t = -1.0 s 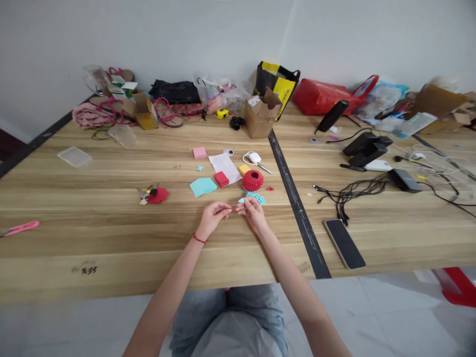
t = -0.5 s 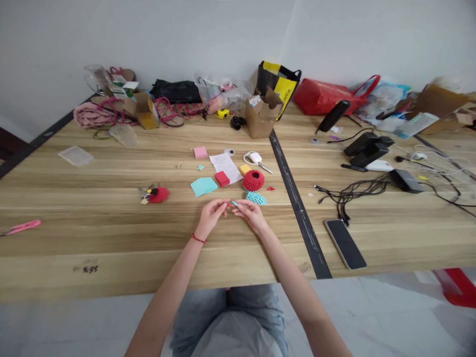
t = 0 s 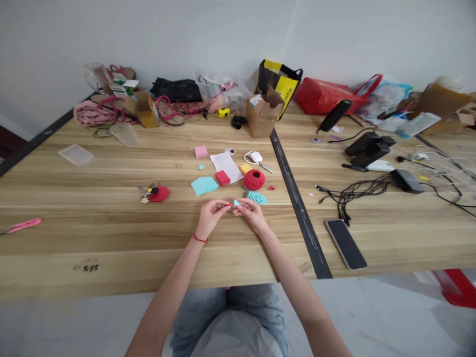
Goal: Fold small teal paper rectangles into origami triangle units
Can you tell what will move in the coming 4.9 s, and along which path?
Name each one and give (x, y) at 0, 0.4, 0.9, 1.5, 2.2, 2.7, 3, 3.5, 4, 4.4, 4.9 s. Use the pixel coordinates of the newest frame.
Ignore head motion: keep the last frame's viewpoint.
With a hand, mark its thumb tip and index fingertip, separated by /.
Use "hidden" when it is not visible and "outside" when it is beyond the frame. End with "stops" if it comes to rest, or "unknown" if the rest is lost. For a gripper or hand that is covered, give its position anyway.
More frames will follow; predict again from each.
right hand: (239, 208)/(236, 200) (237, 209)/(235, 202) (237, 210)/(235, 203) (238, 209)/(235, 203) (238, 209)/(237, 204) (238, 210)/(237, 205) (237, 211)/(235, 208) stops

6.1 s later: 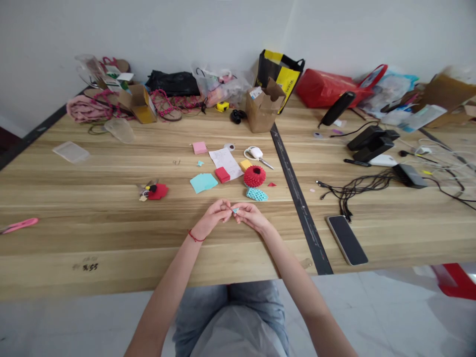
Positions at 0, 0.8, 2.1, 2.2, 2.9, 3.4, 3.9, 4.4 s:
left hand: (232, 211)/(229, 209) (231, 214)/(229, 210) (231, 211)/(228, 209) (230, 211)/(229, 209) (231, 207)/(230, 208) (229, 202)/(231, 208) stops

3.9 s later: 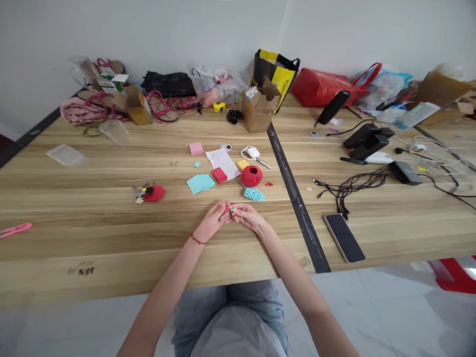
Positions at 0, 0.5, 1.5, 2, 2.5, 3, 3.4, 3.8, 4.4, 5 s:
left hand: (225, 203)/(230, 207) (226, 203)/(229, 208) (229, 209)/(228, 208) (230, 208)/(227, 207) (228, 207)/(227, 205) (228, 210)/(231, 207) stops

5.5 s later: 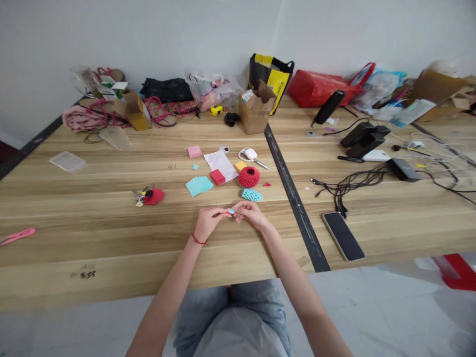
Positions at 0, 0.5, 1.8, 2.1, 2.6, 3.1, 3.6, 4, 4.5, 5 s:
small teal folded paper unit: (231, 211) (231, 209) (233, 207) (234, 210) (231, 217) stops
left hand: (230, 215)/(230, 215) (231, 214)/(230, 212) (226, 210)/(230, 210) (231, 215)/(232, 214) (232, 226)/(231, 213) (235, 230)/(233, 219) (234, 227)/(233, 221) (234, 230)/(234, 220) (234, 228)/(233, 221) (232, 224)/(233, 218)
right hand: (235, 210)/(232, 210) (234, 209)/(232, 210) (232, 210)/(230, 208) (232, 213)/(230, 212) (232, 222)/(228, 219) (235, 224)/(232, 222) (235, 225)/(232, 223) (235, 224)/(232, 223) stops

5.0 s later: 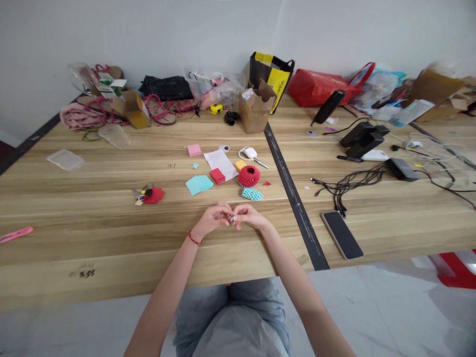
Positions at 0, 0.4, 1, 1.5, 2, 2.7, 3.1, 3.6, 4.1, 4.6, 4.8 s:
small teal folded paper unit: (232, 219) (232, 218) (284, 183) (274, 183) (272, 184) hidden hidden (252, 191) (237, 200) (234, 202) (233, 202)
small red folded paper unit: (229, 218) (229, 217) (286, 184) hidden hidden hidden hidden hidden hidden hidden hidden
small red folded paper unit: (266, 183) (266, 183) (266, 183) (266, 183) (266, 183) (262, 184) (261, 184) (241, 187) (222, 202) stops
left hand: (232, 223)/(233, 217) (234, 226)/(233, 216) (224, 204)/(232, 207) (222, 203)/(231, 209) (224, 203)/(230, 210) (225, 205)/(231, 212) (225, 205)/(231, 212) (229, 208)/(232, 202) (221, 202)/(223, 201) stops
right hand: (234, 220)/(233, 221) (234, 220)/(234, 219) (286, 182)/(281, 183) (276, 184)/(275, 184) (275, 184)/(274, 184) (265, 187)/(264, 189) (265, 187)/(264, 188) (256, 193)/(252, 193) (240, 204)/(236, 204) stops

